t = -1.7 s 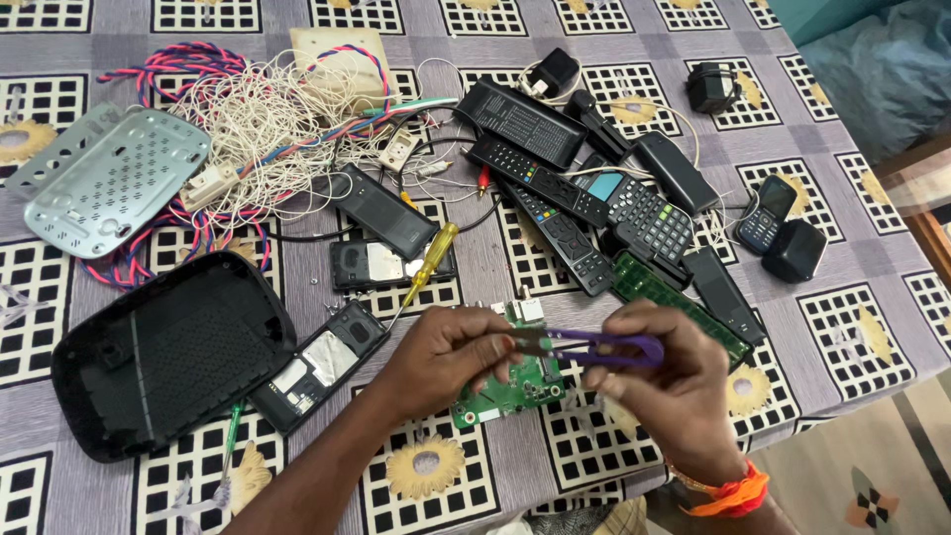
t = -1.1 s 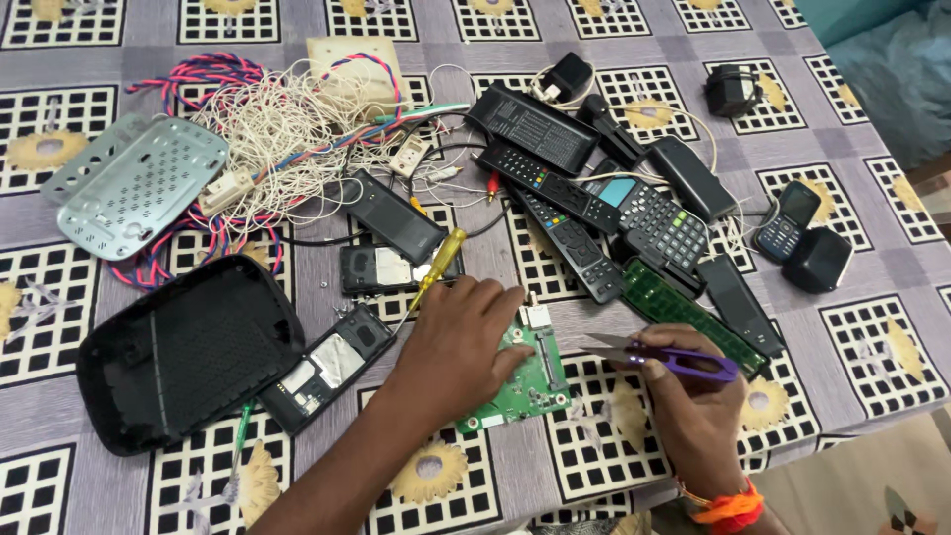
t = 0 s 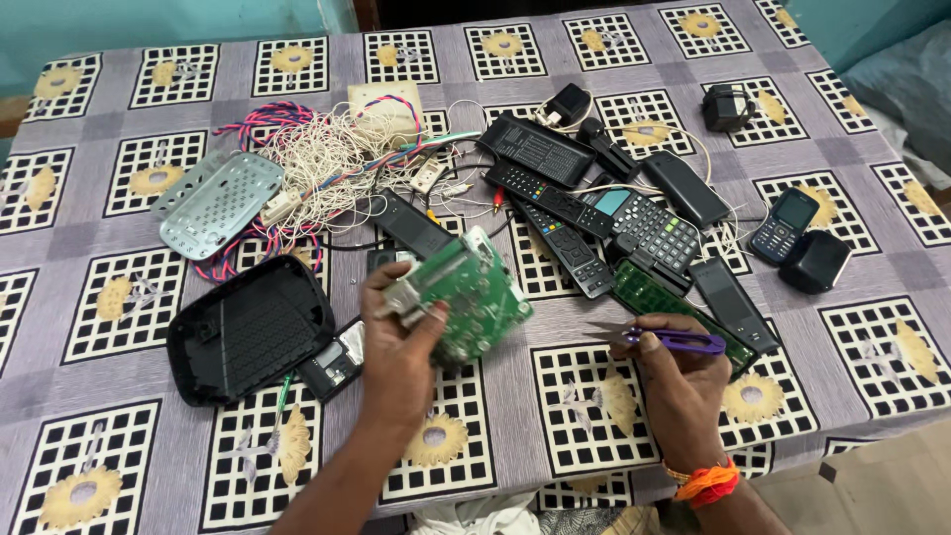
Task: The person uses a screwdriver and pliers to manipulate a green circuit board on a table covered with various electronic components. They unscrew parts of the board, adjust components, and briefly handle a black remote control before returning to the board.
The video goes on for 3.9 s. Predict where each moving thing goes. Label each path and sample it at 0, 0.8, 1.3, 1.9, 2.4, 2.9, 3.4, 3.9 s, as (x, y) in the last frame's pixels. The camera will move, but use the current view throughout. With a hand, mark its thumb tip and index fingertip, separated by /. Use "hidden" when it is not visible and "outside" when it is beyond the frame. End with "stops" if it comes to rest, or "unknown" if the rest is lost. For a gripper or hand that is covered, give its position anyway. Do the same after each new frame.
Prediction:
green circuit board with ports: (464, 300) (515, 354) (518, 345) (517, 338) (521, 343) stops
purple-handled snips: (661, 340) (584, 349) (562, 348) (555, 349) (553, 349) stops
left hand: (442, 311)/(411, 274) (458, 322)/(480, 294) (465, 337)/(485, 310) (462, 336)/(487, 311) (473, 335)/(490, 315) stops
right hand: (645, 336)/(638, 324) (551, 355)/(557, 336) (534, 354)/(541, 335) (530, 354)/(536, 337) stops

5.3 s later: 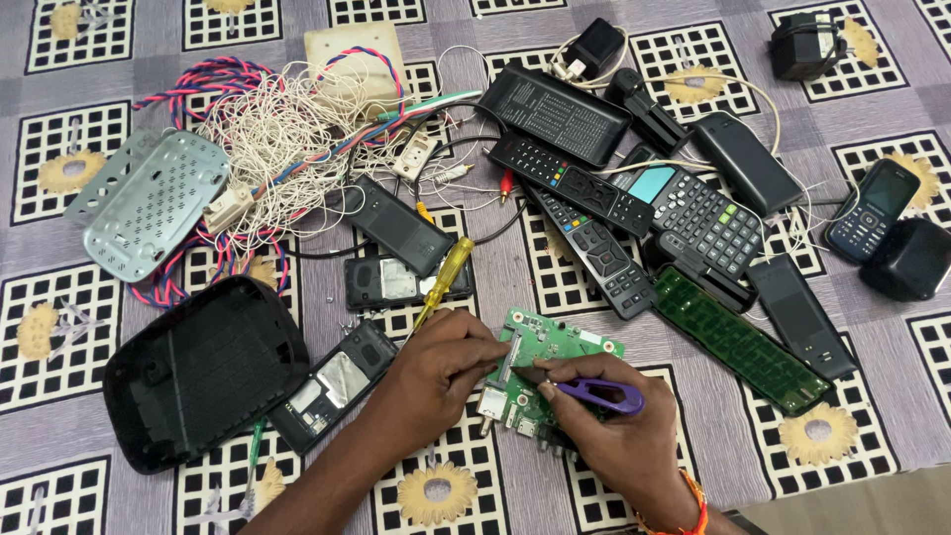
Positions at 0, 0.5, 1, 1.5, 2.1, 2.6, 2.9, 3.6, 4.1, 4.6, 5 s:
green circuit board with ports: (544, 380) (543, 382) (539, 382) (540, 382) (541, 378) (538, 368) (539, 366) (539, 369) (548, 382) (558, 396) (513, 384)
purple-handled snips: (581, 389) (583, 392) (574, 393) (578, 391) (576, 383) (568, 365) (566, 361) (570, 364) (645, 385) (638, 463) (641, 442)
left hand: (492, 368)/(507, 348) (490, 371)/(505, 350) (489, 369)/(504, 350) (489, 368)/(504, 349) (488, 367)/(505, 345) (480, 361)/(502, 339) (479, 363)/(500, 338) (483, 362)/(501, 340) (501, 405)/(507, 353) (516, 449)/(518, 411) (425, 400)/(449, 363)
right hand: (549, 392)/(552, 373) (553, 394)/(559, 371) (551, 390)/(553, 372) (552, 391)/(554, 373) (548, 392)/(553, 371) (551, 388)/(558, 370) (551, 387)/(558, 372) (552, 388)/(558, 374) (608, 378)/(616, 354) (590, 419)/(592, 390) (603, 393)/(604, 373)

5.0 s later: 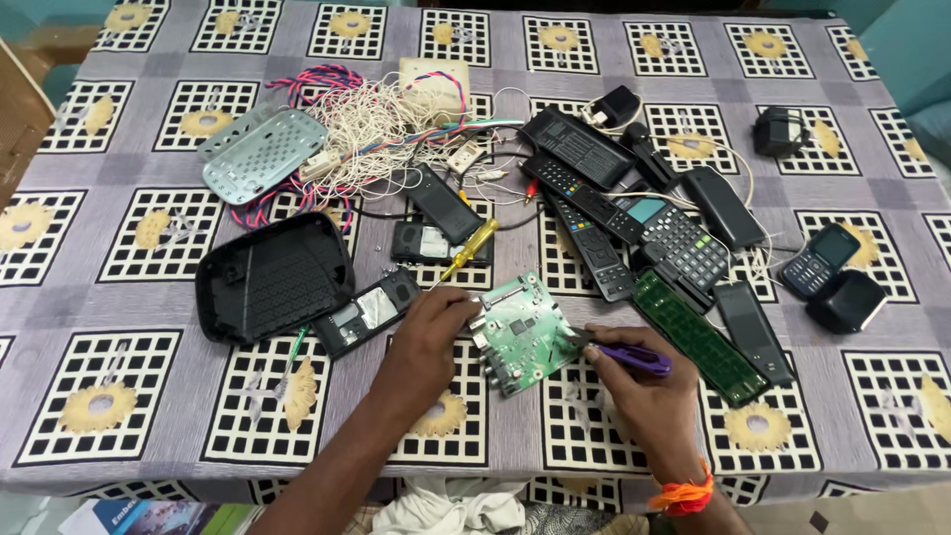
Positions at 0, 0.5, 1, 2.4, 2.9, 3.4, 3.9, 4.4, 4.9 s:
green circuit board with ports: (522, 333) (510, 336) (513, 345) (517, 348) (507, 351) stops
purple-handled snips: (621, 352) (598, 363) (595, 363) (576, 302) stops
yellow screwdriver: (468, 251) (468, 251) (468, 251) (621, 361) (555, 397) (560, 391) (558, 405) (565, 396) (558, 404)
left hand: (446, 335)/(473, 304) (455, 331)/(472, 294) (475, 340)/(476, 296) (462, 323)/(471, 303) (465, 346)/(472, 312) (475, 349)/(473, 307) (481, 354)/(472, 316) stops
right hand: (594, 356)/(598, 341) (604, 375)/(580, 354) (611, 373)/(580, 342) (591, 360)/(606, 348) (524, 370)/(518, 336) (535, 361)/(532, 329) (527, 370)/(521, 343) (533, 356)/(530, 338) (528, 363)/(521, 335)

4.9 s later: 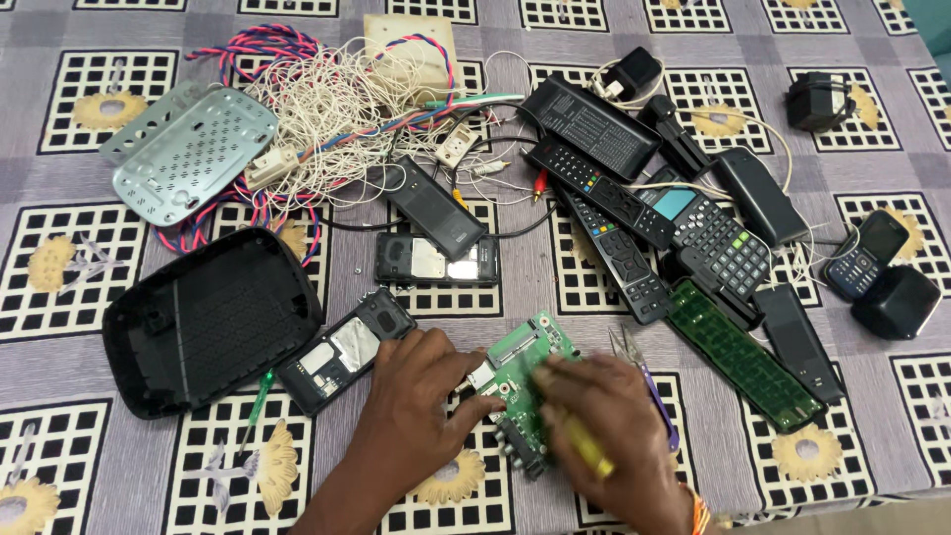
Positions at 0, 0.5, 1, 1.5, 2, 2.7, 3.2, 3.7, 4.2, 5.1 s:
green circuit board with ports: (523, 391) (522, 388) (525, 393) (529, 400) (528, 401) (533, 400) stops
yellow screwdriver: (578, 437) (567, 449) (581, 438) (582, 434) (583, 430) (596, 419) (592, 414) (593, 414) (589, 424) (591, 424)
left hand: (499, 409)/(482, 363) (498, 406)/(483, 363) (499, 412)/(484, 366) (500, 416)/(484, 370) (500, 416)/(484, 370) (501, 415)/(486, 369) (502, 415)/(496, 355) (500, 414)/(499, 354) stops
right hand: (551, 410)/(541, 380) (537, 428)/(536, 402) (553, 415)/(544, 385) (553, 414)/(553, 395) (555, 407)/(552, 380) (563, 409)/(561, 387) (557, 408)/(557, 384) (562, 408)/(559, 383) (569, 422)/(549, 388) (570, 419)/(553, 388)

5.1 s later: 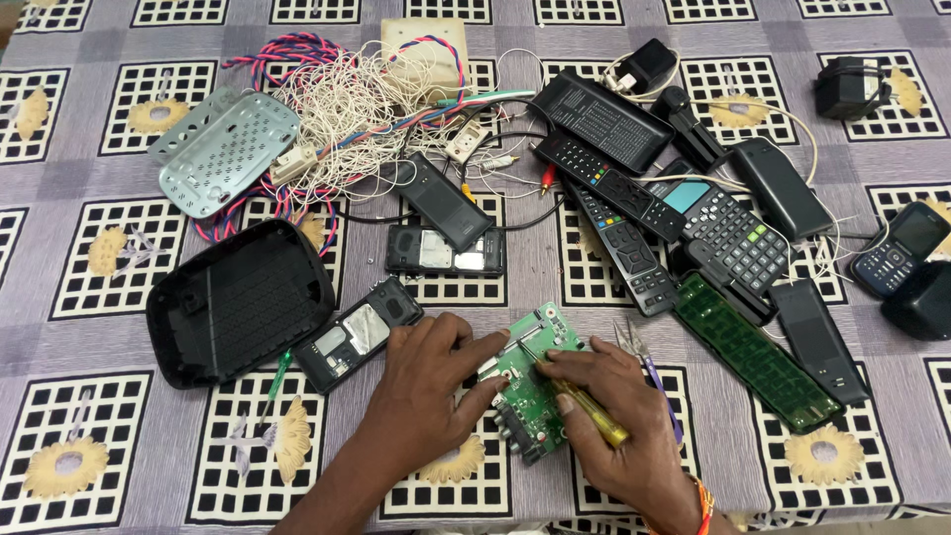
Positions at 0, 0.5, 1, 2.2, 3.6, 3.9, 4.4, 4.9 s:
yellow screwdriver: (585, 404) (585, 403) (585, 403) (601, 403) (576, 391) (563, 387) stops
right hand: (565, 399)/(549, 368) (567, 399)/(549, 368) (566, 399)/(548, 368) (574, 392)/(558, 366) (574, 401)/(569, 371) (563, 403)/(558, 372) stops

